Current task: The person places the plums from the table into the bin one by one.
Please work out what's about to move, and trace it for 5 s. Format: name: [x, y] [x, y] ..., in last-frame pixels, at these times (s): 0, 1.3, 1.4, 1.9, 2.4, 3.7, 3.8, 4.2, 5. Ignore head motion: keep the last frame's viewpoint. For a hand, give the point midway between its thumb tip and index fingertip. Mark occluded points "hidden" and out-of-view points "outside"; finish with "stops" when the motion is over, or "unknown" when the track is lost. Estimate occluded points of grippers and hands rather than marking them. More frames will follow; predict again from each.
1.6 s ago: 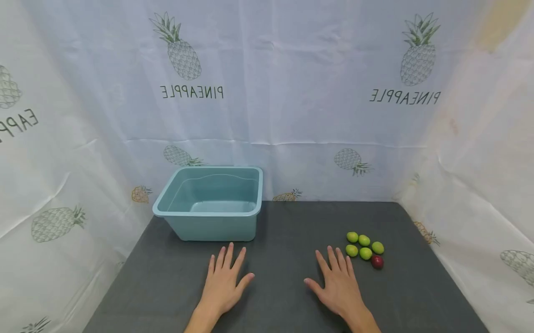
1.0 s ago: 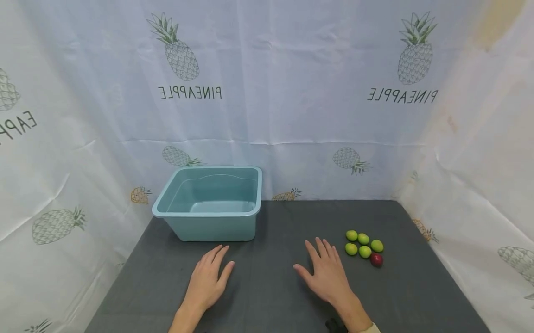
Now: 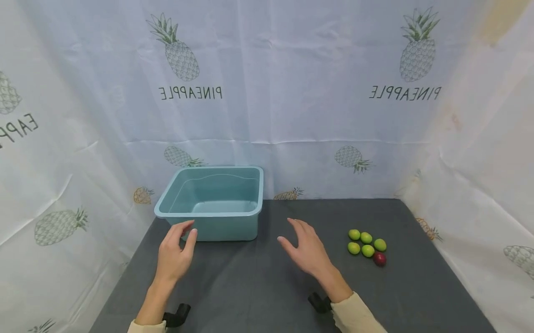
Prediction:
light blue plastic bin: [213, 204] [213, 204] [213, 204] [214, 204] [214, 204] [225, 212] [226, 212] [230, 213] [239, 217]
left hand: [191, 229] [158, 203] [156, 201] [156, 196] [163, 199] [171, 206] [172, 207] [176, 209] [186, 213]
right hand: [284, 231] [262, 199] [261, 199] [256, 197] [255, 198] [269, 206] [270, 207] [274, 209] [286, 214]

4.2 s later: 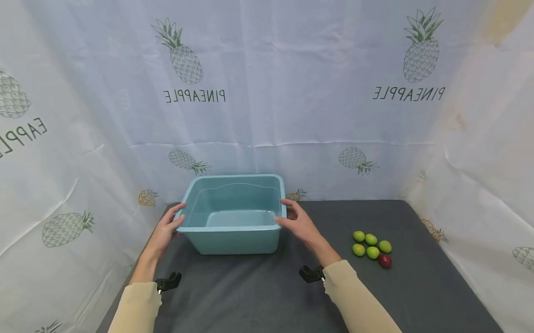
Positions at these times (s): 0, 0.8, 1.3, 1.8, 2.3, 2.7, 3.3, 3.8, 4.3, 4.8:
light blue plastic bin: [234, 215] [243, 219] [247, 220] [251, 221] [259, 223] [264, 224] [271, 226] [276, 228] [279, 230] [280, 233]
left hand: [180, 210] [190, 214] [194, 217] [199, 219] [207, 221] [211, 222] [218, 225] [222, 228] stops
right hand: [278, 210] [289, 215] [294, 218] [300, 219] [310, 221] [316, 222] [324, 225] [332, 228] [336, 232] [338, 234]

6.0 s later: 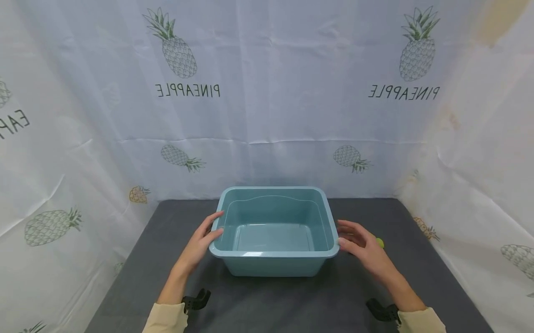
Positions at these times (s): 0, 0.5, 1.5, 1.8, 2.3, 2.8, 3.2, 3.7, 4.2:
dark red plum: [378, 258] [378, 258] [378, 258] [378, 258] [377, 256] [378, 255] [377, 252] [369, 247] [358, 236]
right hand: [341, 233] [358, 236] [381, 250] [380, 254] [380, 257] [380, 258] [378, 254] [370, 246] [362, 236]

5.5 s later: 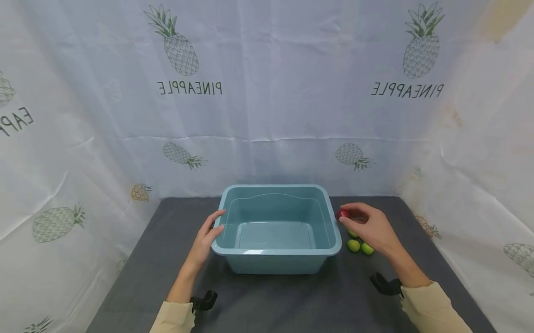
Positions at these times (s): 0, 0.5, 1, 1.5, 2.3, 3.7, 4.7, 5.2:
dark red plum: [341, 216] [326, 212] [314, 198] [294, 191] [272, 187] [256, 207] [251, 215] [232, 246]
right hand: [343, 216] [329, 212] [316, 199] [297, 191] [273, 187] [257, 208] [254, 219] [254, 215]

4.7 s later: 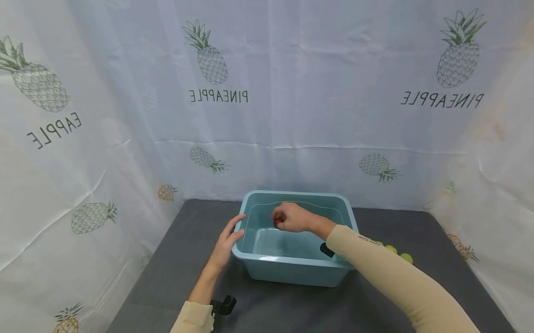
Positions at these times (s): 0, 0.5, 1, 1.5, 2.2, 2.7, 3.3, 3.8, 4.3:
dark red plum: [278, 221] [260, 251] stops
right hand: [274, 225] [274, 221] [280, 213] [288, 208] [310, 213] [331, 224] [359, 237] [379, 242] [390, 248]

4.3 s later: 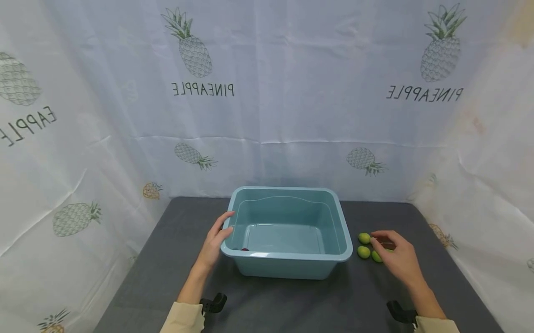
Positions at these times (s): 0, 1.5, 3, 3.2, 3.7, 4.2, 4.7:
green plum: [377, 256] [378, 256] [376, 242] [374, 240] [370, 235] [363, 229] [356, 223]
right hand: [375, 240] [382, 257] [378, 244] [377, 243] [371, 238] [364, 231] [357, 225]

